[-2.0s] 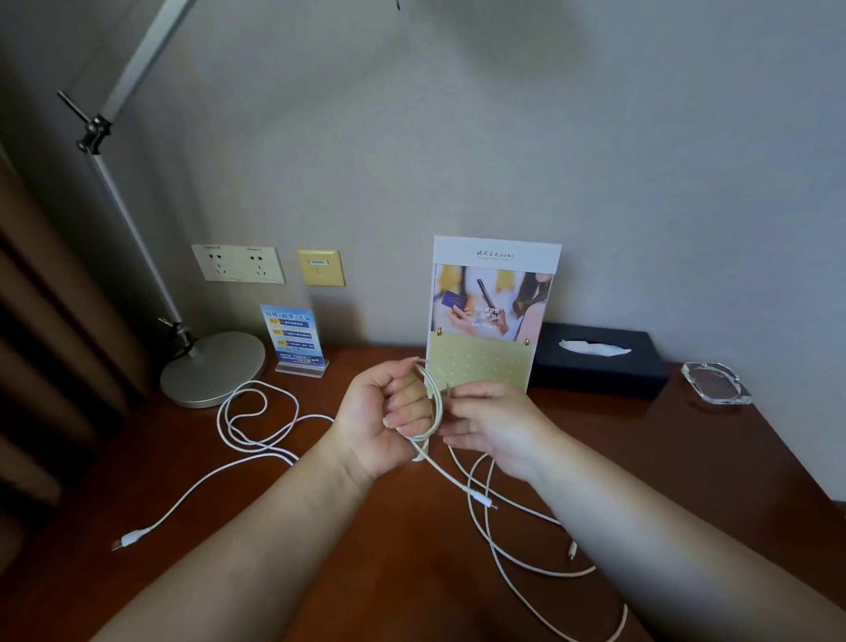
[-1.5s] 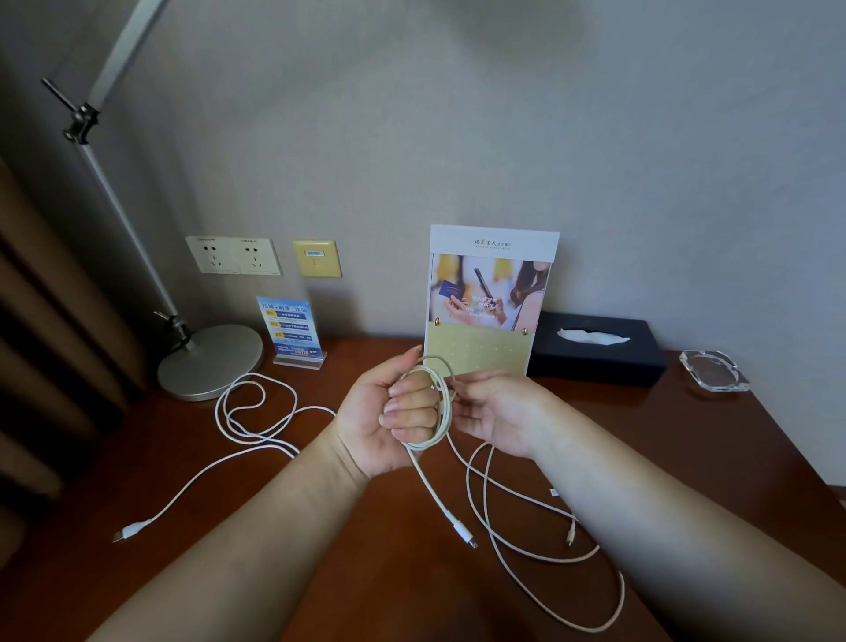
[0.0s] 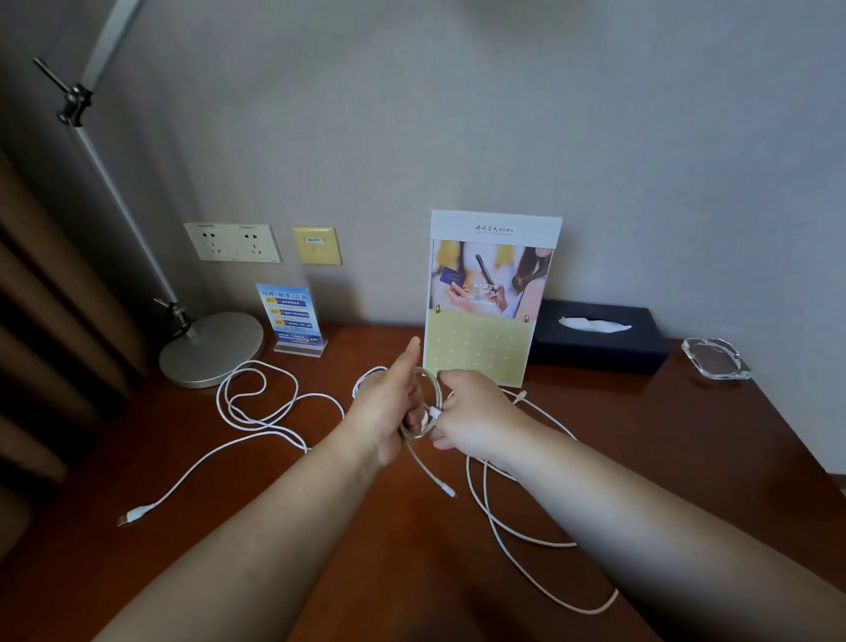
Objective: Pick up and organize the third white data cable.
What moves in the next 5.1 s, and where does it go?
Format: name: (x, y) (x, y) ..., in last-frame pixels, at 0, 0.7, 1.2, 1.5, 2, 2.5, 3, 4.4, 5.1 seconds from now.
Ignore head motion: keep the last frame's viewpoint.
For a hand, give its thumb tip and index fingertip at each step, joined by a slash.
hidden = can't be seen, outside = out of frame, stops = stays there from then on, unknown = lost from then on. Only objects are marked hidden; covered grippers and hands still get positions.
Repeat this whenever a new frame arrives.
short off-white data cable: (426, 408) (402, 374) (405, 365) (404, 363) (427, 366) (440, 384) (453, 398) (439, 373) (378, 475)
left hand: (418, 341)/(401, 388) (370, 319)/(357, 369) (380, 318)/(360, 355) (379, 320)/(359, 355) (408, 313)/(376, 356) (439, 326)/(424, 364) (448, 334)/(437, 379) (416, 385)/(401, 392) (364, 477)/(356, 474)
right hand: (431, 422)/(428, 376) (476, 342)/(471, 353) (496, 359)/(493, 327) (429, 431)/(408, 404) (433, 369)/(424, 347) (432, 375)/(433, 341) (451, 397)/(442, 393) (457, 369)/(457, 370) (392, 480)/(401, 473)

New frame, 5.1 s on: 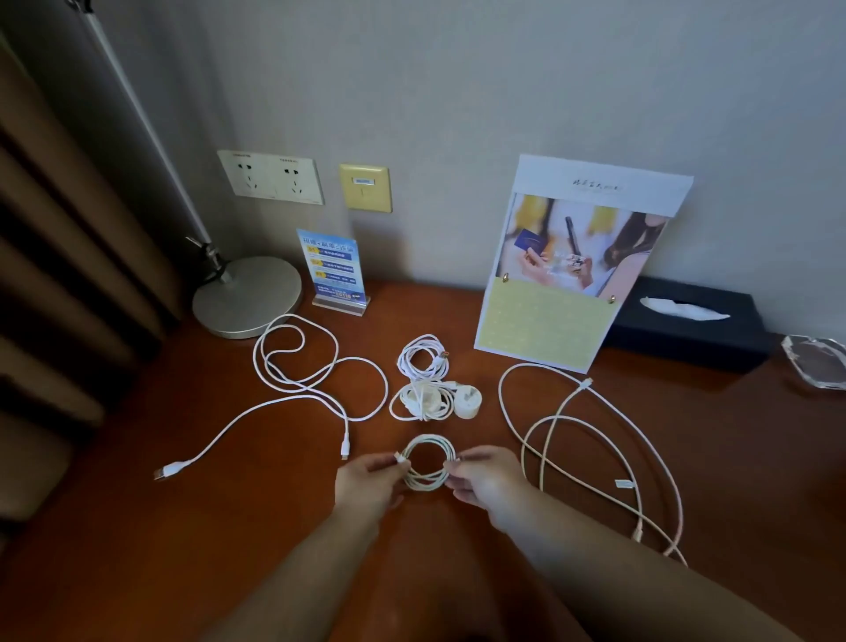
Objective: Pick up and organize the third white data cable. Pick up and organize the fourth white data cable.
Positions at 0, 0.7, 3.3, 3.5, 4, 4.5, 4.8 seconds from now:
short off-white data cable: (427, 462) (418, 437) (436, 461) stops
long thick white data cable: (592, 457) (592, 457) (560, 530) (567, 530) (575, 529) (449, 357) (448, 386)
left hand: (411, 462)/(403, 458) (397, 425)/(394, 451) (449, 483)/(457, 464) (469, 479)/(485, 469) (475, 508)/(493, 504) (514, 306)/(531, 346) (572, 268)/(588, 224)
right hand: (442, 469)/(451, 461) (443, 432)/(455, 437) (744, 534)/(785, 533) (558, 510)/(574, 463) (684, 269)/(687, 251) (599, 259)/(602, 254) (558, 284)/(537, 299)

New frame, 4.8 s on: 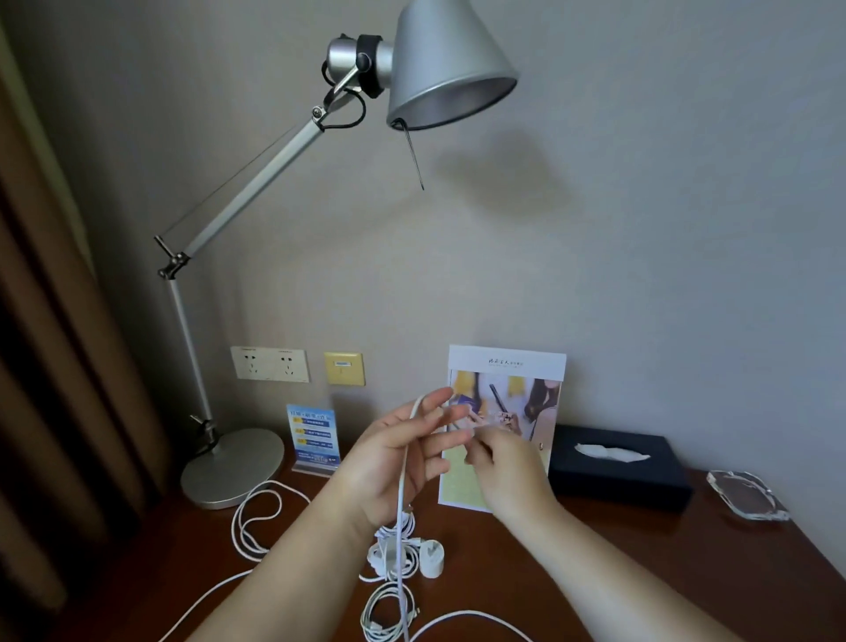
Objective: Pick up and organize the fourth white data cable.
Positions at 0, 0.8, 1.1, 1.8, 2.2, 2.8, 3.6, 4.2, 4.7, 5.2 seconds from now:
long thick white data cable: (402, 529) (451, 617) (452, 614) (503, 615) (477, 577) (493, 572) (496, 564) (472, 572) (467, 543) (445, 520)
left hand: (450, 422)/(461, 396) (493, 517)/(490, 521) (435, 410)/(432, 461) (455, 459)/(471, 495) (420, 414)/(455, 417) (481, 524)/(495, 555) (496, 485)/(525, 544) (455, 443)/(460, 468) (491, 486)/(487, 507) (468, 472)/(486, 496)
right hand: (466, 434)/(456, 446) (456, 481)/(469, 497) (442, 497)/(451, 476) (470, 462)/(461, 474) (429, 510)/(439, 551) (473, 499)/(484, 520) (489, 536)/(485, 537) (432, 529)/(440, 538) (464, 568)/(474, 560) (478, 482)/(486, 503)

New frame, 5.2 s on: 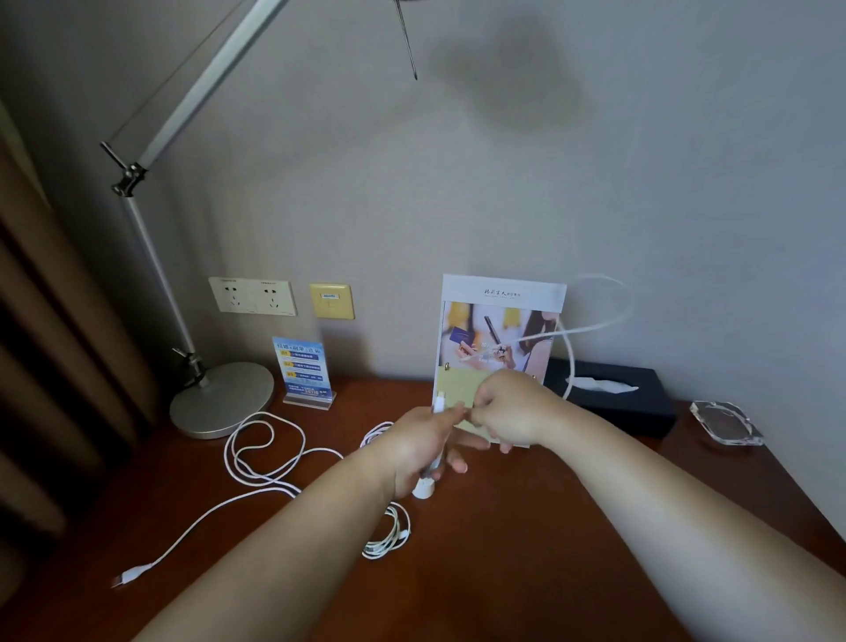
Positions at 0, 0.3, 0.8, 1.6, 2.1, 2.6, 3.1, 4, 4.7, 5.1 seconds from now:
long thick white data cable: (438, 447) (436, 434) (401, 398) (409, 423) (453, 468) (431, 439) (430, 447) (406, 421) (404, 404) (420, 404)
left hand: (462, 402)/(479, 425) (441, 375)/(476, 394) (403, 332)/(426, 347) (422, 365)/(426, 392) (476, 424)/(483, 456) (451, 380)/(459, 412) (447, 407)/(481, 423) (403, 372)/(410, 396) (399, 369)/(383, 396) (435, 367)/(405, 398)
right hand: (472, 412)/(479, 432) (446, 389)/(447, 415) (419, 478)/(398, 463) (413, 426)/(420, 437) (471, 447)/(473, 450) (450, 410)/(435, 422) (439, 485)/(467, 489) (443, 444)/(441, 442) (445, 398)/(434, 384) (441, 408)/(423, 382)

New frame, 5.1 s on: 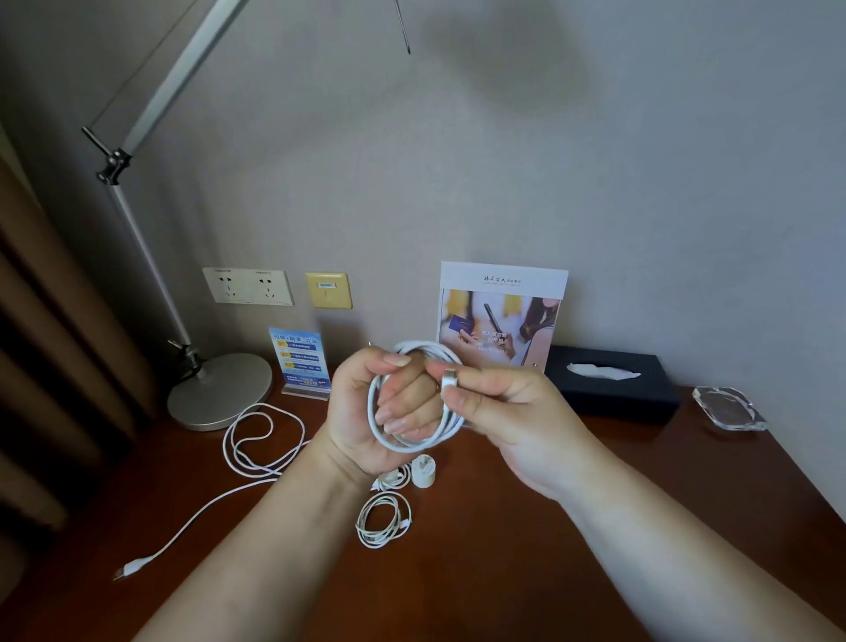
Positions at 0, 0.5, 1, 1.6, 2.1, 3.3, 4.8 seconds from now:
long thick white data cable: (416, 397) (470, 403) (485, 414) (445, 412) (437, 425) (435, 413) (417, 403)
left hand: (432, 358)/(401, 390) (471, 337)/(458, 385) (484, 362)/(498, 407) (434, 344)/(430, 403) (443, 372)/(438, 403) (414, 395)/(427, 400) (389, 366)/(401, 374)
right hand: (438, 401)/(419, 374) (468, 382)/(467, 339) (474, 391)/(468, 379) (478, 377)/(471, 369) (448, 401)/(466, 340) (473, 393)/(451, 410) (412, 436)/(400, 421)

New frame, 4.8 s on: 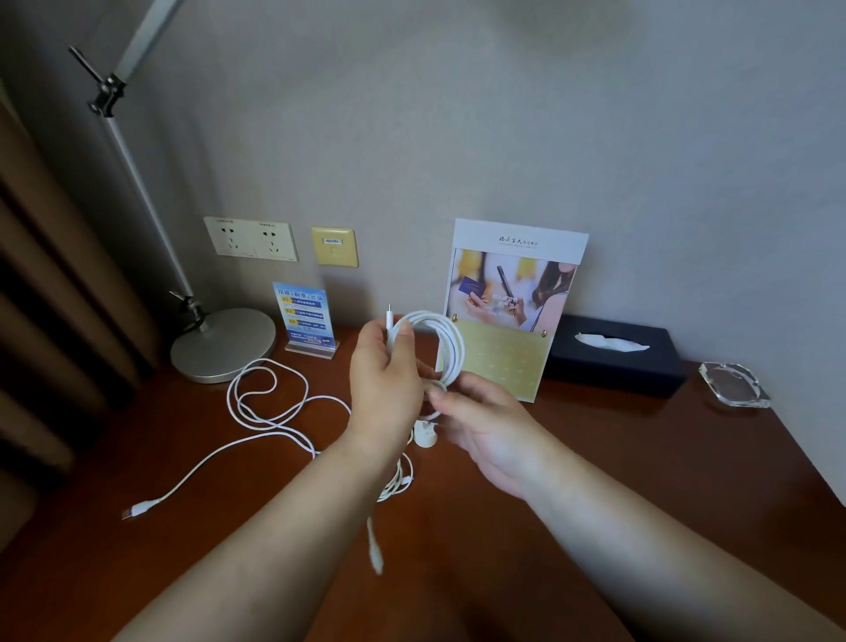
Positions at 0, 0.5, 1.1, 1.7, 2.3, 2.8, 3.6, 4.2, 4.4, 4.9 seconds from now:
long thick white data cable: (430, 360) (441, 364) (443, 355) (442, 383) (450, 379) (438, 378) (442, 404) (437, 423) (428, 417) (424, 414)
left hand: (401, 322)/(414, 330) (427, 343)/(418, 351) (417, 345)/(425, 351) (418, 363)/(428, 370) (426, 354)/(451, 361) (408, 348)/(423, 359) (445, 374)/(432, 383) (435, 386)/(434, 402) (422, 376)/(428, 397) (407, 314)/(427, 369)
right hand: (423, 393)/(411, 378) (461, 359)/(451, 356) (503, 348)/(499, 351) (465, 371)/(490, 313) (478, 391)/(448, 360) (477, 359)/(475, 362) (507, 301)/(513, 326) (432, 372)/(416, 357) (442, 374)/(435, 361) (423, 389)/(417, 355)

